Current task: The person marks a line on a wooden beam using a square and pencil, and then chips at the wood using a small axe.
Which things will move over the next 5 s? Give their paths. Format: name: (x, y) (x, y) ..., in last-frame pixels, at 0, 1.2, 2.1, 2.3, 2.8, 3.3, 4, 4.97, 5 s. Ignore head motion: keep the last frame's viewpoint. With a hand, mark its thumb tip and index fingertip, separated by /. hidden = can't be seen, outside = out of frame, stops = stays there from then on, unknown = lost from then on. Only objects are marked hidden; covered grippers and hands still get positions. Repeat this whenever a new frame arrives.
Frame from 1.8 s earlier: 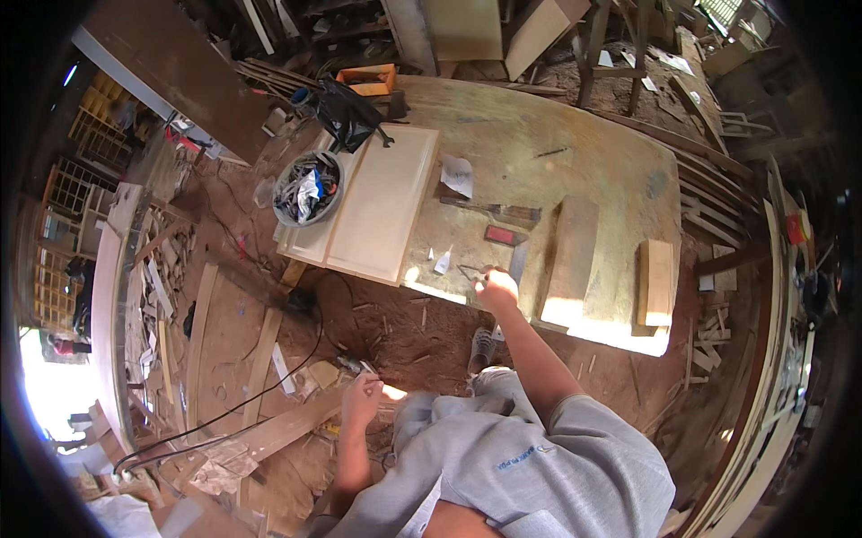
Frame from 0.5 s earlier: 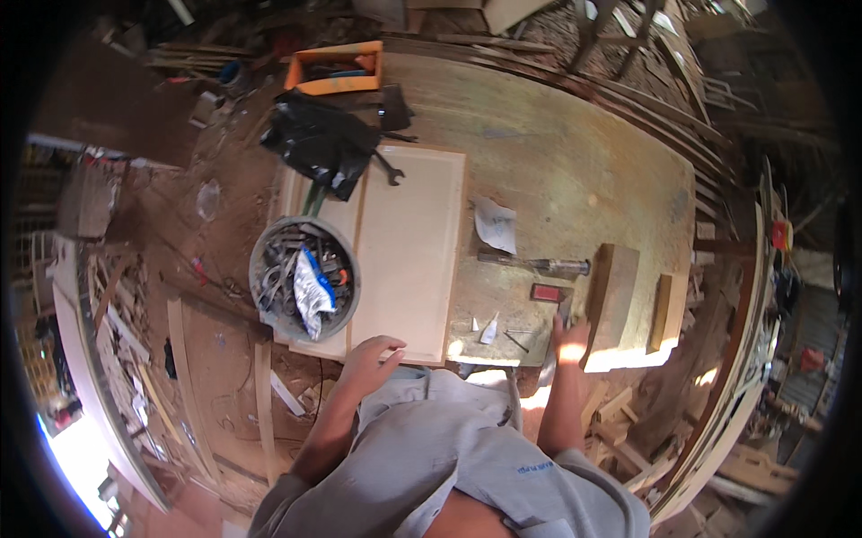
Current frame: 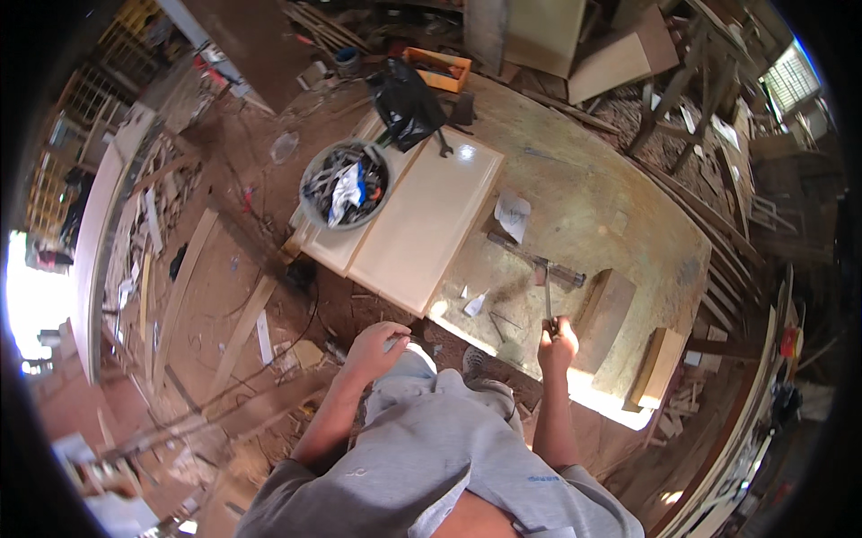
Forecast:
metal try square with red handle: (547, 291) outside outside stops
dark pencil: (551, 327) outside outside outside outside outside outside outside outside
left hand: (407, 342)/(405, 334) outside outside stops
right hand: (546, 323)/(551, 323) outside outside outside outside outside outside outside outside

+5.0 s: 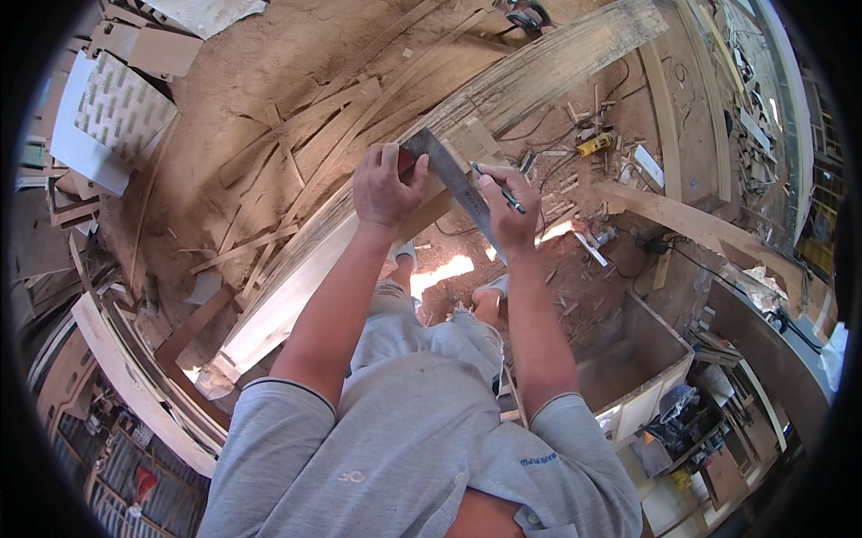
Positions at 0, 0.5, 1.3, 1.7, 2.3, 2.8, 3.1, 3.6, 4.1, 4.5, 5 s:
metal try square with red handle: (457, 182) (442, 164) (444, 164) (450, 176) (624, 303) (580, 434) (567, 448) (562, 443) stops
dark pencil: (498, 187) (477, 187) (479, 182) (491, 228) (584, 362) (559, 432) (557, 440) hidden hidden hidden hidden
black plastic bag: hidden hidden hidden hidden hidden (667, 425) (667, 425) (666, 423) (601, 437) (593, 435) (592, 433)
small axe with wooden handle: hidden hidden hidden hidden hidden hidden (640, 429) (640, 429) (640, 429) (628, 415) (634, 439)
left hand: (425, 158)/(401, 153) (425, 159)/(399, 153) (427, 158)/(401, 153) (423, 158)/(399, 155) (370, 136)/(360, 127) (585, 306)/(588, 304) (636, 380)/(639, 379) (677, 424)/(686, 419) (654, 433)/(652, 434) (662, 404)/(660, 408) (659, 428)/(664, 421)
right hand: (486, 180)/(483, 170) (464, 173)/(461, 159) (464, 169)/(460, 158) (476, 215)/(491, 210) (584, 342)/(592, 353) (564, 426)/(561, 433) (563, 432)/(558, 443) (618, 425)/(616, 434) (615, 439)/(616, 443) (615, 438)/(598, 444) (642, 440)/(633, 438)

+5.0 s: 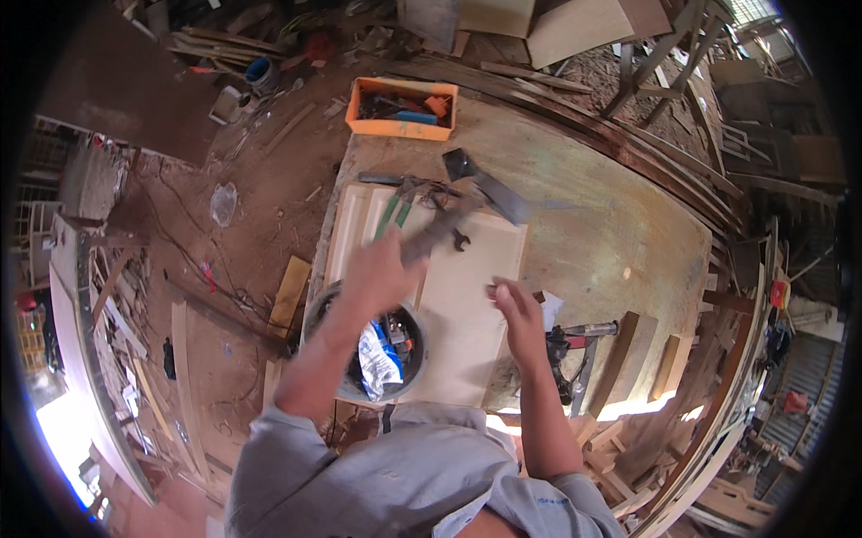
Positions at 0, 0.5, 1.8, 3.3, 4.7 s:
small axe with wooden handle: (488, 196) (592, 306) (595, 454) (487, 486) (275, 482)
left hand: (423, 264)/(397, 247) (455, 403)/(443, 392) (548, 375)/(558, 358) outside/(511, 501) (232, 499)/(232, 483)
right hand: (490, 296)/(501, 281) (554, 341)/(547, 336) (605, 467)/(595, 464) (495, 497)/(488, 490) (273, 501)/(276, 482)

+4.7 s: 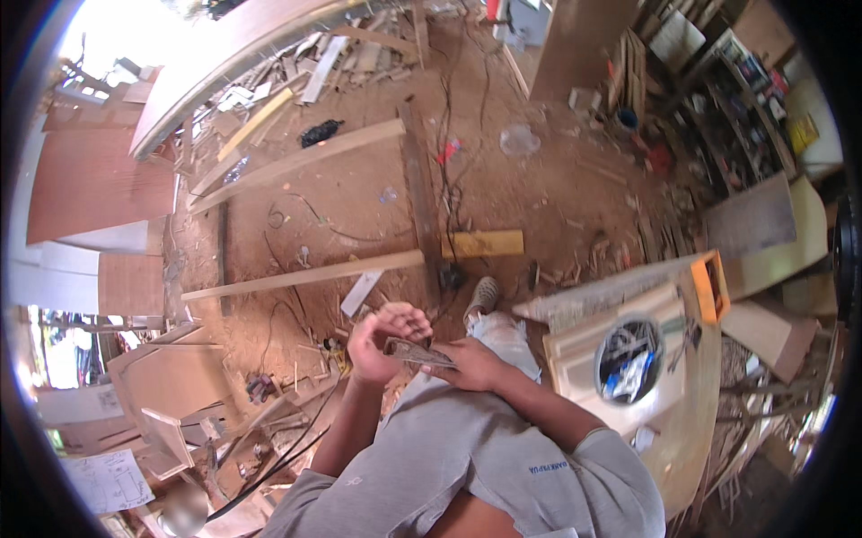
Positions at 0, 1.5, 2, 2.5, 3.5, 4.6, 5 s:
small axe with wooden handle: (418, 354) (588, 49) (639, 45) (702, 83) (715, 106) (724, 101) (704, 132)
left hand: (366, 314)/(405, 309) (562, 15)/(595, 32) (636, 12)/(659, 41) (709, 56)/(716, 84) unknown
right hand: (424, 372)/(435, 360) (589, 70)/(591, 71) (634, 68)/(637, 71) (697, 103)/(697, 108) (714, 106)/(714, 113) (714, 105)/(716, 114) (701, 124)/(700, 132)

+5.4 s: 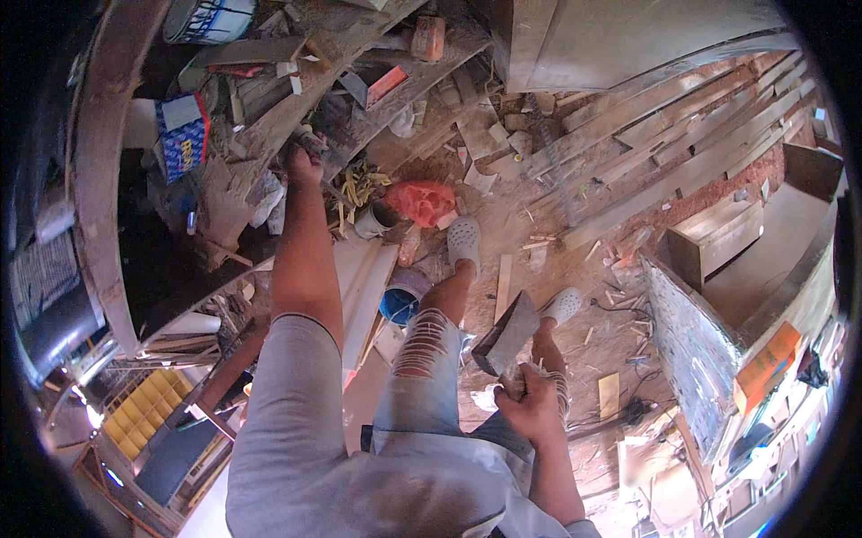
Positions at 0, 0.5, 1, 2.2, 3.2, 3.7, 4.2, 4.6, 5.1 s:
small axe with wooden handle: (506, 338) (501, 336) (509, 343) outside outside (704, 522) (755, 484) (775, 461) (787, 444)
wide chisel with wooden handle: (311, 143) (298, 166) (321, 173) (630, 518) (655, 531) (725, 492) (770, 476) hidden hidden
left hand: (297, 134)/(300, 130) (280, 150)/(286, 143) (308, 172)/(317, 168) (669, 506)/(651, 515) (674, 523)/(663, 530) (747, 482)/(738, 485) unknown
right hand: (497, 391)/(511, 382) (498, 393)/(510, 383) (503, 402)/(519, 387) outside outside (693, 528)/(694, 523) (743, 492)/(742, 489) (766, 470)/(763, 467) (783, 449)/(779, 448)

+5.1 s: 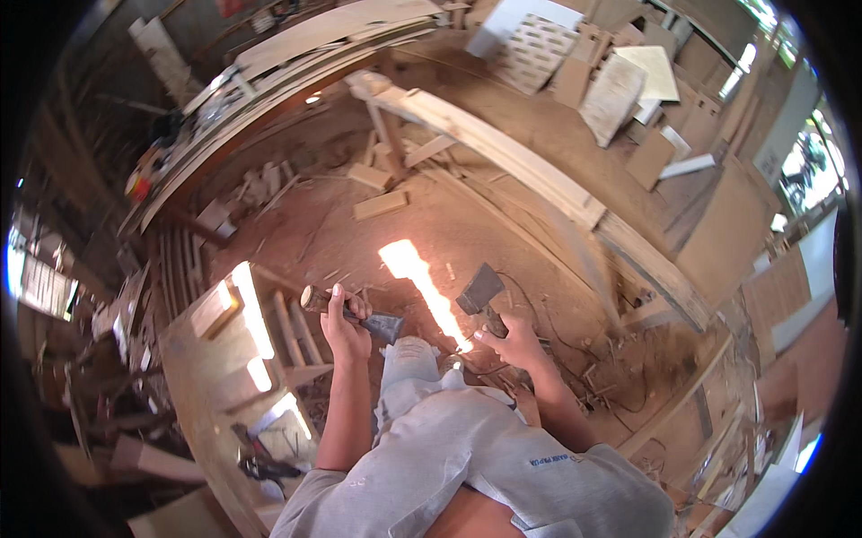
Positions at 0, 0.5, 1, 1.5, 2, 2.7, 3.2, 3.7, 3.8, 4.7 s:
pale wooden beam: (501, 151) (501, 151) (501, 151) (475, 131) (473, 147) (490, 139) stops
small axe with wooden handle: (481, 293) (604, 286) (613, 232) (611, 231) (602, 224) (583, 222) (584, 220) (584, 219) (584, 222) (553, 102)
wide chisel with wooden handle: (354, 315) (508, 222) (574, 218) (532, 178) (533, 197) (510, 141) (515, 154) stops
left hand: (336, 287)/(344, 299) (507, 227)/(511, 216) (564, 227)/(575, 201) (529, 184)/(533, 162) (528, 200)/(544, 182) (506, 127)/(506, 137) (506, 138)/(510, 148) (509, 138)/(511, 147) (512, 136)/(514, 146) (523, 138)/(525, 147)
right hand: (478, 335)/(491, 333) (584, 298)/(588, 311) (602, 247)/(608, 257) (616, 250)/(623, 252) (606, 240)/(615, 243) (591, 237)/(599, 241) (592, 237)/(601, 238) (591, 235)/(600, 235) (592, 238)/(601, 241) (563, 123)/(564, 117)

